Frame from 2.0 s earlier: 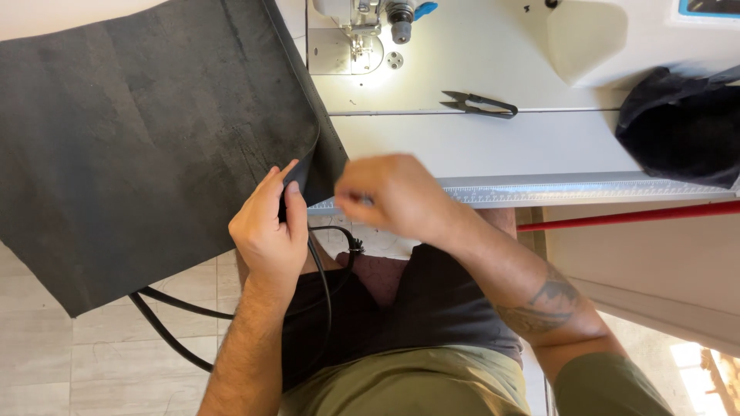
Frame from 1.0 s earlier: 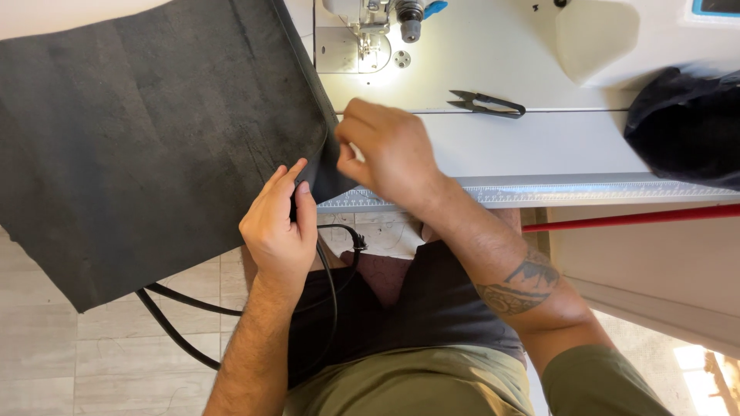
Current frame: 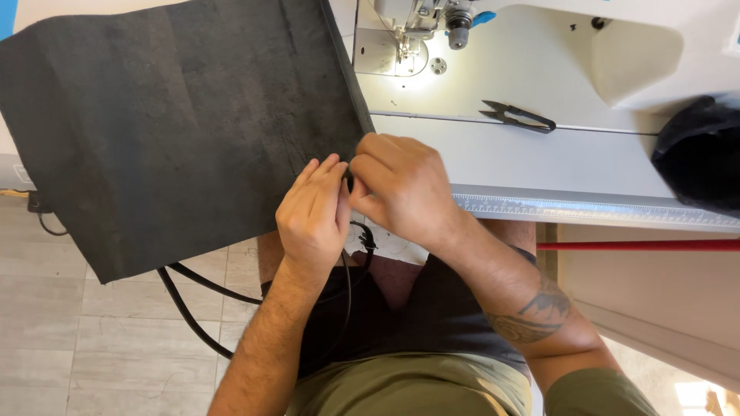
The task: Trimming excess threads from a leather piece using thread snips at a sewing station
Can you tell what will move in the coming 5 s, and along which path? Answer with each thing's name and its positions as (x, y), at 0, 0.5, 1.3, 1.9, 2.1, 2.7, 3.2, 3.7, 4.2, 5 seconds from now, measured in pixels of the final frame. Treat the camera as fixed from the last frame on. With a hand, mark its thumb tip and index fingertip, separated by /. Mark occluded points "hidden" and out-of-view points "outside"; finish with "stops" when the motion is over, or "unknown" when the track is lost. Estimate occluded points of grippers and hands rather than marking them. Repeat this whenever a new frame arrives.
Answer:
black leather bag with straps: (185, 116) (207, 104) (206, 105) (212, 106) (211, 104) (202, 111) (217, 112) (218, 110) (213, 109) (215, 104)
right hand: (359, 165)/(364, 176) (408, 147)/(406, 148) (382, 139)/(386, 144) (396, 149)/(402, 151) (376, 118)/(379, 120) (407, 149)/(421, 150) (402, 164)/(400, 163) (405, 164)/(420, 169) (388, 175)/(388, 179) (379, 194)/(382, 187)

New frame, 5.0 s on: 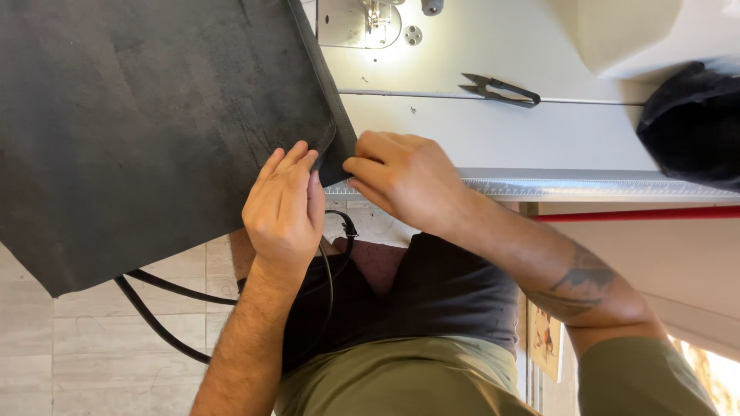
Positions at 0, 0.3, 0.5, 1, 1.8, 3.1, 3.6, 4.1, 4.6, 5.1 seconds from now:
black leather bag with straps: (150, 92) (150, 92) (147, 89) (151, 94) (154, 97) (141, 120) (114, 154) (123, 171) stops
left hand: (314, 170)/(314, 156) (314, 170)/(314, 157) (314, 171)/(314, 158) (343, 183)/(326, 173) (331, 186)/(324, 170) outside (284, 33)/(266, 15) (289, 68)/(271, 69) (264, 64)/(250, 59) (272, 66)/(256, 64)
right hand: (354, 185)/(357, 177) (361, 266)/(375, 244) (362, 214)/(363, 184) (370, 218)/(379, 214) (380, 176)/(387, 183) (391, 184)/(395, 188) (390, 182)/(395, 187) (337, 163)/(326, 104) (344, 198)/(347, 184) (342, 122)/(346, 138)

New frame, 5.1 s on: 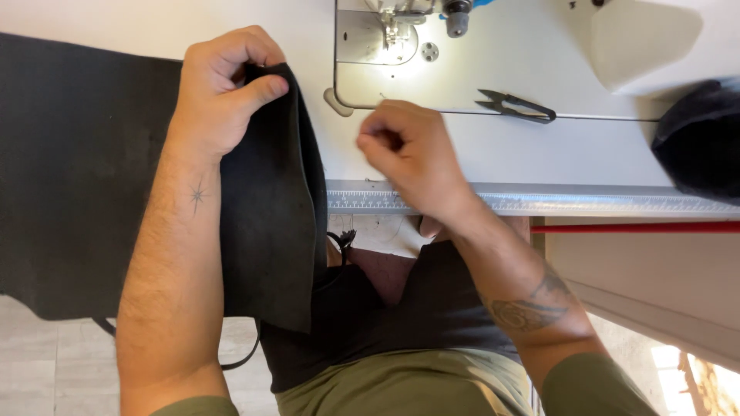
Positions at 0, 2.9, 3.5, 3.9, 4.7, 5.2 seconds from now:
black leather bag with straps: (139, 183) (131, 130) (131, 130) (131, 130) (131, 130) (177, 151)
left hand: (291, 80)/(276, 79) outside outside/(364, 354) (321, 292)/(276, 209) (324, 338)/(314, 265) (15, 249)/(20, 245)
right hand: (361, 136)/(365, 152) (394, 232)/(383, 239) (346, 238)/(343, 219) (331, 201)/(323, 184) (332, 153)/(290, 140) (305, 354)/(292, 293)

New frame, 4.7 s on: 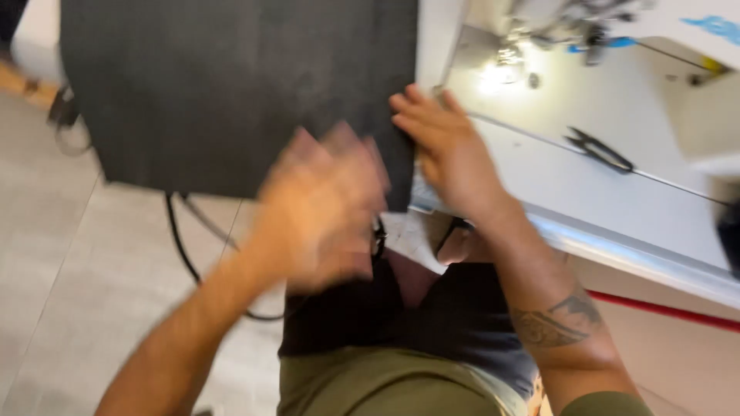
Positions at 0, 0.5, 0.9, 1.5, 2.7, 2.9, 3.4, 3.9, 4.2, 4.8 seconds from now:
black leather bag with straps: (240, 79) (250, 107) (239, 113) (255, 6) outside stops
left hand: (386, 299)/(391, 231) (96, 149)/(93, 148) (94, 198)/(101, 206) (34, 2)/outside (530, 395)/(533, 373) (532, 367)/(521, 373) (558, 380)/(559, 367) (490, 351)/(509, 339) (487, 360)/(509, 343) (476, 370)/(492, 354)
right hand: (424, 138)/(392, 116) (348, 316)/(352, 255) (411, 226)/(385, 214) (379, 133)/(379, 112) outside outside outside (441, 379)/(427, 362) (435, 370)/(411, 353) outside/(411, 405)

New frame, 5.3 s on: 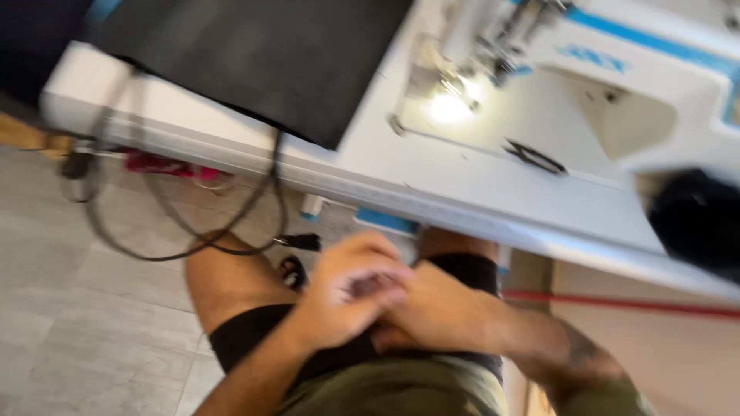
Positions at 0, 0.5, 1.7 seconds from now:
left hand: (406, 291)/(414, 275) (405, 280)/(409, 279) (446, 314)/(443, 279)
right hand: (382, 332)/(387, 319) (388, 244)/(392, 251) (380, 246)/(390, 250)

